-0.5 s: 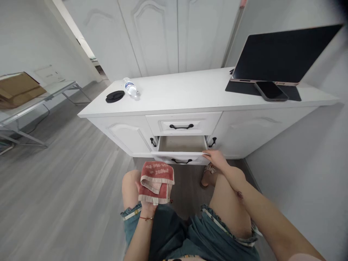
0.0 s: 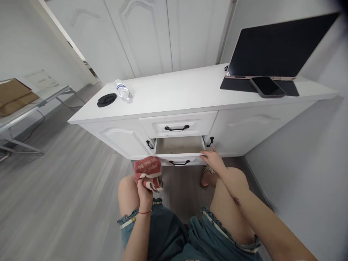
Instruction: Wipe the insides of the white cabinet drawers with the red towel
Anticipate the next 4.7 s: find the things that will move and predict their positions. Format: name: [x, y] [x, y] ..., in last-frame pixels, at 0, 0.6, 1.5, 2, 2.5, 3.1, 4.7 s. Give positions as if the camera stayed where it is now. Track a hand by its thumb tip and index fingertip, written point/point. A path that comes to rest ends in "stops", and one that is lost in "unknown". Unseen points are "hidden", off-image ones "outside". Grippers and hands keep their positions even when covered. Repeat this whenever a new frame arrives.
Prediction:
red patterned towel: [162, 170] [170, 154] [202, 157] [191, 165] [184, 163] [172, 166] [196, 171]
right hand: [201, 155]/[199, 153] [202, 151]/[199, 149] [223, 144]/[216, 144] [210, 148]/[205, 147] [207, 150]/[203, 149] [206, 149]/[203, 151] [203, 151]/[202, 152]

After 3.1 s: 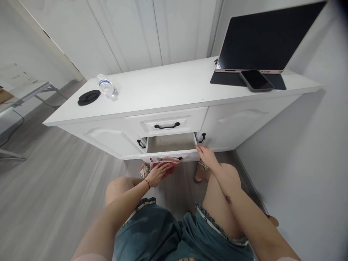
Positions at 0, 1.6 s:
red patterned towel: [165, 165] [189, 168]
left hand: [163, 175]/[173, 169] [187, 164]/[188, 163]

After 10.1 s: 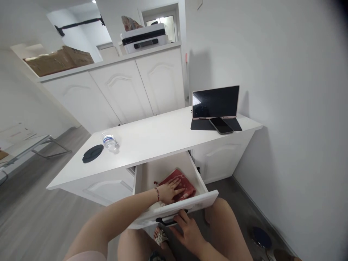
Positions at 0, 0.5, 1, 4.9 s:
red patterned towel: [177, 186] [182, 182] [180, 170] [187, 191]
left hand: [177, 203]/[185, 190] [187, 198]/[193, 188] [186, 184]/[190, 174] [191, 197]/[201, 193]

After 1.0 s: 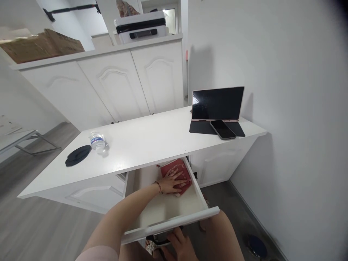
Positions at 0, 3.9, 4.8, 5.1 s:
red patterned towel: [176, 176] [183, 203] [208, 210] [209, 212]
white drawer with black handle: [165, 203] [162, 208] [159, 208] [158, 208]
left hand: [182, 193]/[187, 181] [187, 211]/[199, 206] [202, 225]/[216, 207] [206, 230]/[216, 211]

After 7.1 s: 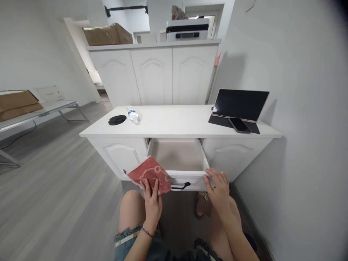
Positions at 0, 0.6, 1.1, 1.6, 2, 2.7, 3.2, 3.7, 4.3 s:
red patterned towel: [151, 175] [165, 177] [197, 183] [200, 195] [176, 194] [148, 188] [180, 189] [170, 189] [155, 192]
left hand: [157, 192]/[157, 181] [172, 193]/[173, 181] [203, 199]/[207, 190] [195, 201]/[200, 195] [168, 201]/[174, 199] [141, 199]/[145, 200] [168, 198]/[172, 200] [161, 199]/[164, 202] [153, 202]/[158, 199]
right hand: [206, 177]/[205, 172] [207, 176]/[205, 171] [218, 174]/[207, 171] [215, 173]/[208, 171] [213, 174]/[207, 172] [209, 175]/[206, 172] [209, 175]/[206, 173] [209, 175]/[206, 172] [192, 195]/[190, 185]

